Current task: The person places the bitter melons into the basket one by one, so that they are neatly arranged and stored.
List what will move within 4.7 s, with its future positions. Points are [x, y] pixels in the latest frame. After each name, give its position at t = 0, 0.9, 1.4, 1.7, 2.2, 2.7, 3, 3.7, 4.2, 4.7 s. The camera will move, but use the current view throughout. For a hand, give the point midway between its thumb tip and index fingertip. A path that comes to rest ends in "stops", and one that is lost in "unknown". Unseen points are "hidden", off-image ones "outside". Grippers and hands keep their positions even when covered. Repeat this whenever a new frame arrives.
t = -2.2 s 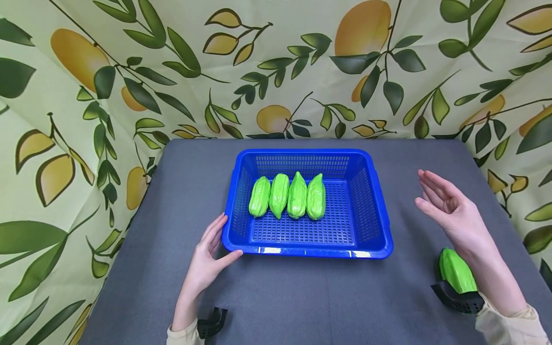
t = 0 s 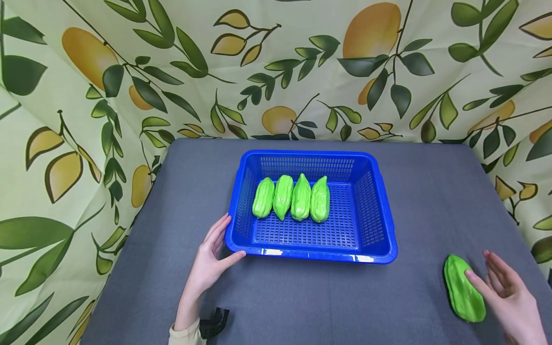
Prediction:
green bitter melon: [464, 288] [464, 288] [464, 288] [463, 287] [480, 277] [487, 264] [490, 253] [466, 225] [454, 212] [439, 202]
right hand: [490, 262] [482, 271] [477, 275] [470, 276] [488, 267] [497, 252] [498, 243] [474, 216] [461, 202] [445, 192]

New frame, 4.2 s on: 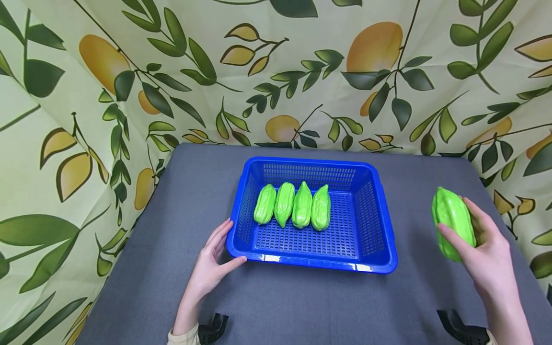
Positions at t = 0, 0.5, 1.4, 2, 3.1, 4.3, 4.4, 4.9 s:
green bitter melon: [454, 223] [439, 213] [417, 200] [404, 188] [379, 179] [352, 180] [351, 181] [349, 185]
right hand: [460, 213] [445, 203] [421, 189] [406, 178] [383, 167] [355, 167] [354, 167] [350, 172]

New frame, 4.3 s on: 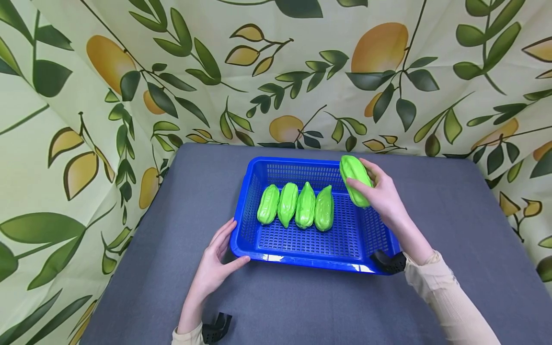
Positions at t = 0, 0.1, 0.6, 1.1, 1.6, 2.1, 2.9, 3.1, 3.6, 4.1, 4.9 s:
green bitter melon: [356, 181] [355, 181] [353, 186] [351, 192] [349, 192] [346, 197] [345, 201] [345, 202] [345, 206] [345, 210] [345, 211]
right hand: [359, 168] [358, 167] [354, 173] [352, 181] [350, 180] [349, 185] [346, 191] [346, 192] [346, 195] stops

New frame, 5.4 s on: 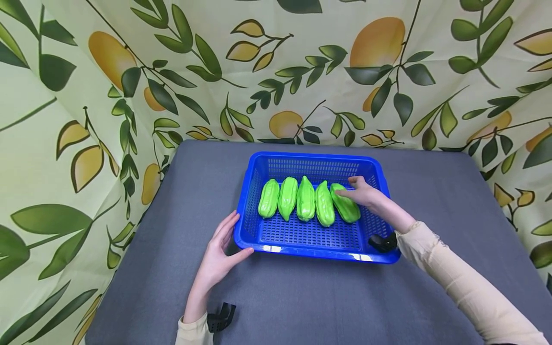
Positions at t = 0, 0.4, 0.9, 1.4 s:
right hand: [348, 185] [352, 180] [356, 178] [366, 176]

